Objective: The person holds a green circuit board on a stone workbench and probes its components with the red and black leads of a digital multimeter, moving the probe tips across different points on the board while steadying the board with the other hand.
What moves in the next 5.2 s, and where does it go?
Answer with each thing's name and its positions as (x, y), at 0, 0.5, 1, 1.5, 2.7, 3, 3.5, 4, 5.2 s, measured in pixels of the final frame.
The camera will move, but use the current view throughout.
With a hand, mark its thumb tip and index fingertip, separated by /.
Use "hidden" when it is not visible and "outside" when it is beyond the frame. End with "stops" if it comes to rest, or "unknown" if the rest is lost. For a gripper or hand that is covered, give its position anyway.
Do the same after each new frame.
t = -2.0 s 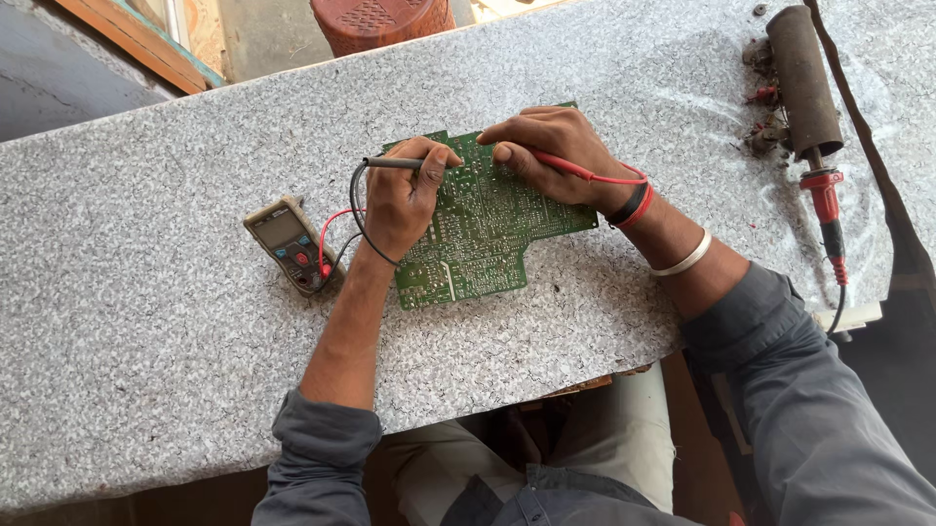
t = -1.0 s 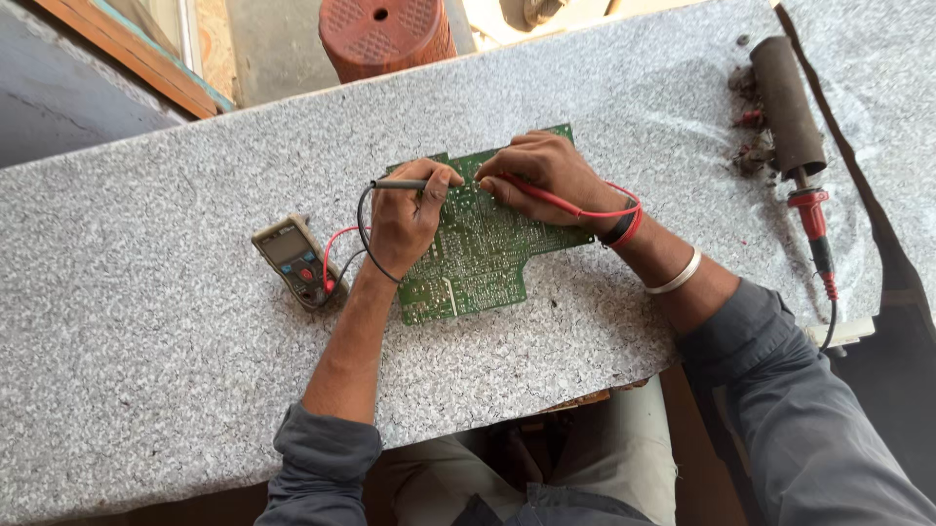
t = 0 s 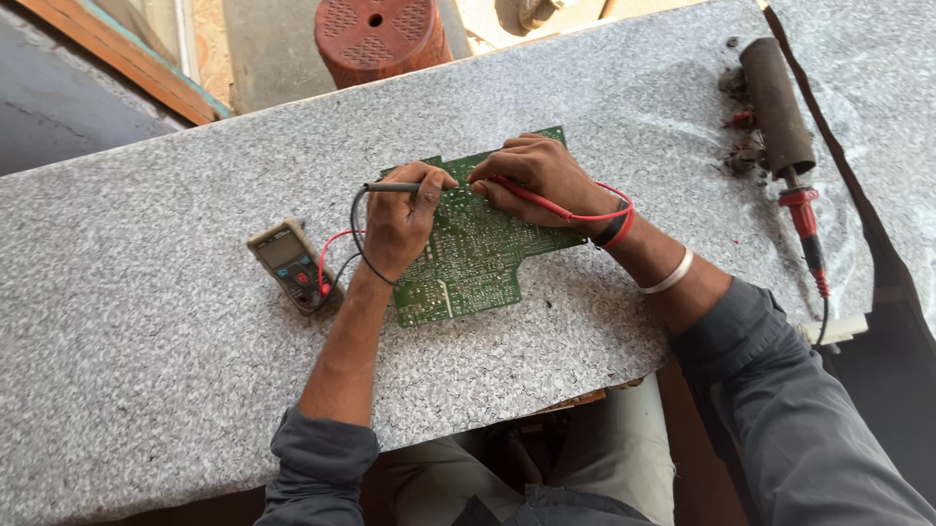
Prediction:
red multimeter probe: (532, 197) (561, 107) (543, 170) (541, 172) (542, 165) (555, 165) stops
black multimeter probe: (404, 187) (399, 188) (408, 189) (406, 190) (422, 186) (427, 185) stops
left hand: (441, 173)/(446, 183) (439, 173)/(445, 185) (446, 175)/(450, 187) (445, 175)/(449, 187) (456, 172)/(458, 183) (461, 170)/(467, 183) stops
right hand: (480, 192)/(477, 183) (545, 111)/(526, 52) (492, 159)/(486, 193) (496, 161)/(486, 193) (498, 160)/(507, 146) (507, 166)/(505, 161) (515, 167)/(513, 169) (509, 166)/(509, 168) (507, 162)/(511, 163)

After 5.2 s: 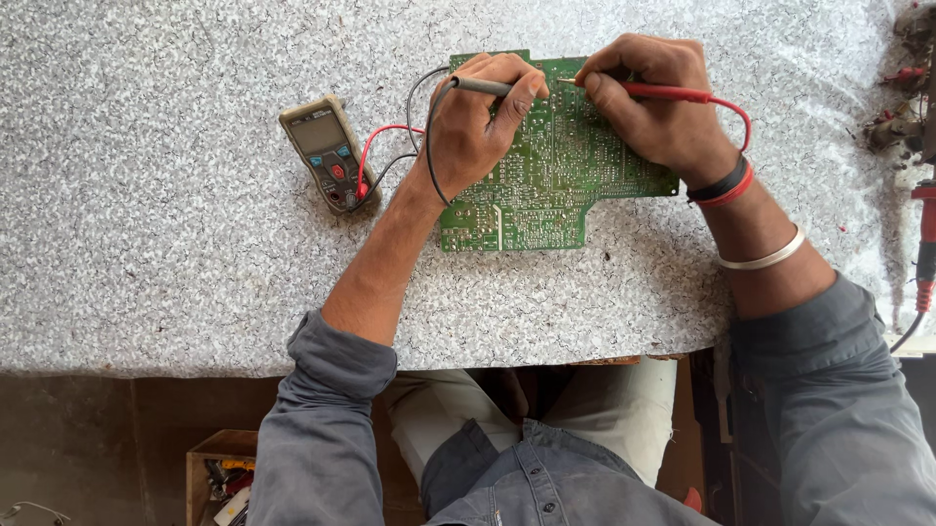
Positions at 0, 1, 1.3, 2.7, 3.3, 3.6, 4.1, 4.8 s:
red multimeter probe: (646, 91) (655, 68) (674, 70) (714, 50) (687, 60) (702, 55) (688, 61) (629, 91)
left hand: (536, 81)/(534, 94) (545, 87)/(548, 70) (534, 82)/(532, 82) (535, 88)/(530, 95) stops
right hand: (589, 79)/(592, 81) (605, 51)/(598, 32) (614, 50)/(605, 56) (667, 36)/(639, 57) (644, 50)/(619, 65) (656, 46)/(631, 64) (647, 51)/(622, 69) (577, 74)/(584, 66)

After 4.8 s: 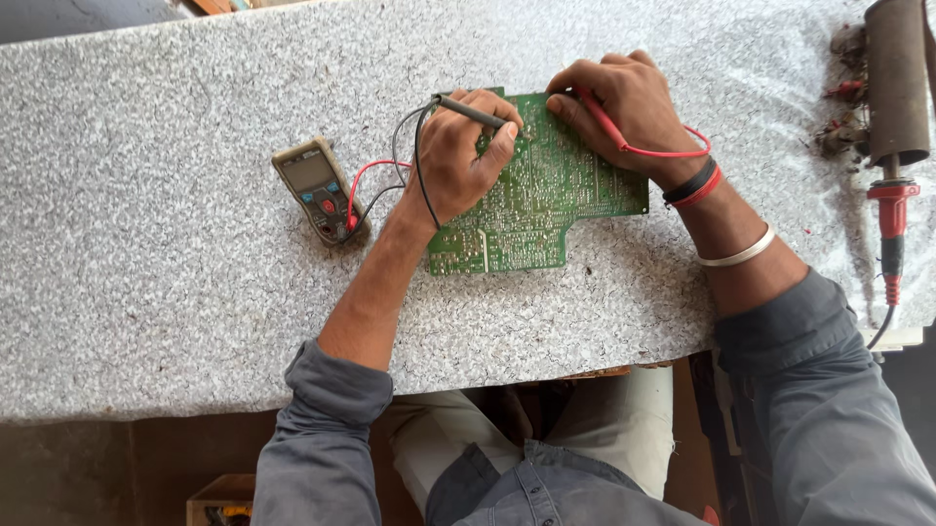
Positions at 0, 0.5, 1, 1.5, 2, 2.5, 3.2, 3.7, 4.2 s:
red multimeter probe: (600, 115) (597, 120) (625, 109) (707, 70) (690, 63) (717, 67) (723, 58) (702, 59) (688, 58)
black multimeter probe: (477, 114) (476, 115) (473, 113) (452, 102) stops
left hand: (512, 127)/(510, 129) (513, 127)/(509, 130) (509, 126)/(507, 130) (491, 113)/(496, 125) stops
right hand: (550, 103)/(557, 95) (554, 101)/(554, 98) (588, 81)/(560, 72) (666, 20)/(641, 44) (647, 41)/(639, 70) (674, 42)/(672, 72) (694, 25)/(677, 68) (688, 28)/(666, 63) (663, 19)/(640, 73)

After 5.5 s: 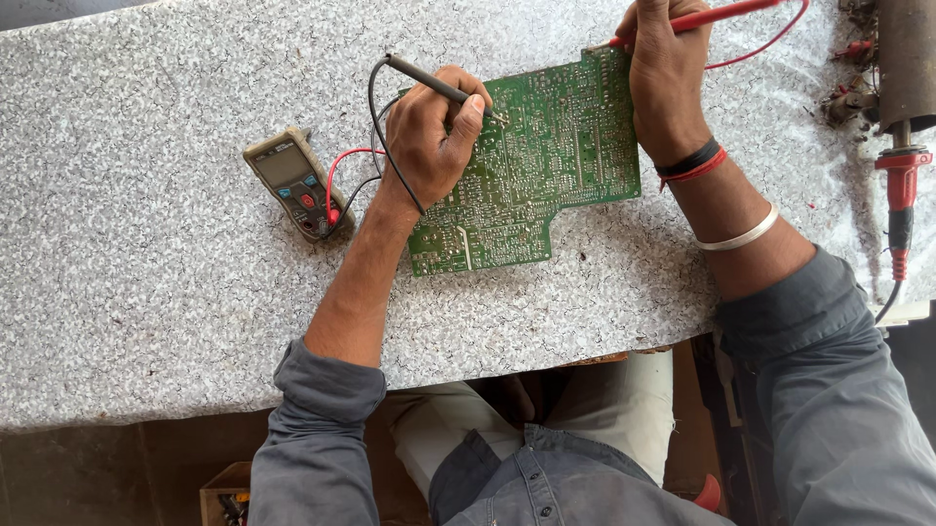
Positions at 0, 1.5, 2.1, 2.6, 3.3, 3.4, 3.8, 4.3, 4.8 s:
red multimeter probe: (693, 20) (691, 23) (686, 24) (676, 27) stops
right hand: outside/(627, 39) outside/(624, 2) outside/(618, 3) outside/(607, 14) outside/(603, 13) outside/(602, 15) stops

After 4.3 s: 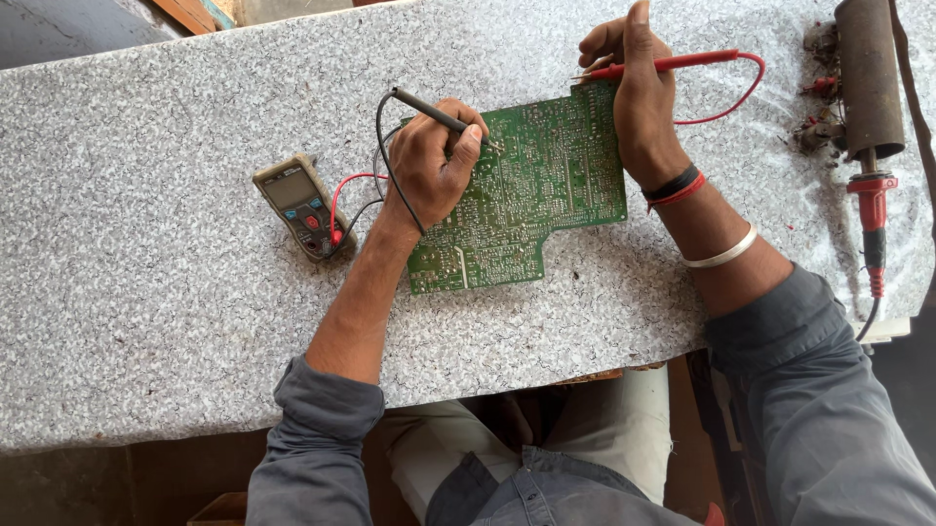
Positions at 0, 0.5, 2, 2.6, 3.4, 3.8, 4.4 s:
red multimeter probe: (661, 64) (660, 64) (665, 60) (625, 103) (622, 110) (597, 114) (588, 116)
right hand: (648, 18)/(589, 57) (646, 19)/(589, 58) (664, 22)/(594, 47) (570, 70)/(567, 81) (570, 117)/(576, 116) (543, 128)/(567, 118) (544, 133)/(560, 122)

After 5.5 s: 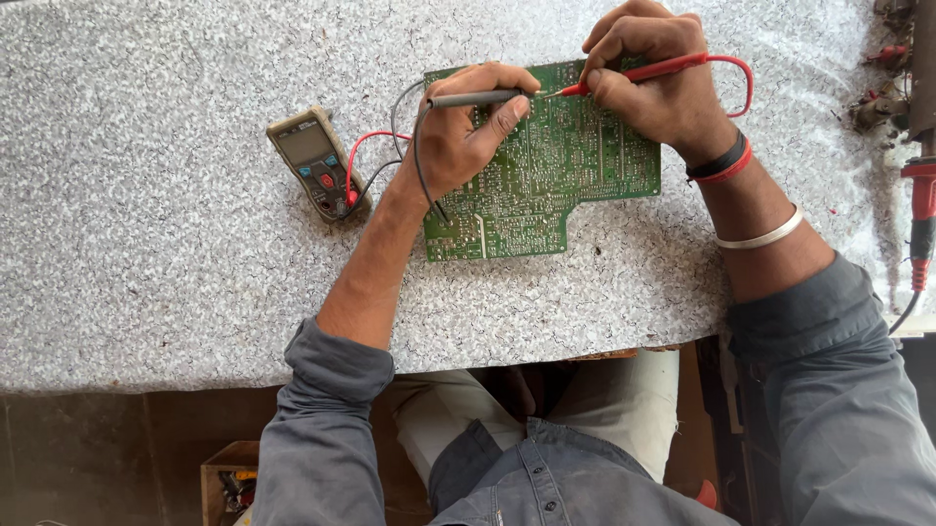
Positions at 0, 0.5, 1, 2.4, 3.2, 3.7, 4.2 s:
black multimeter probe: (480, 98) (471, 114) (469, 118) (480, 103) stops
left hand: (528, 105)/(533, 89) (516, 123)/(522, 116) (517, 124)/(521, 115) (536, 107)/(532, 106) stops
right hand: (604, 79)/(601, 79) (602, 82)/(600, 82) (587, 85)/(593, 81) (610, 80)/(605, 83) (614, 61)/(599, 71) (589, 58)/(587, 48) (603, 62)/(583, 63)

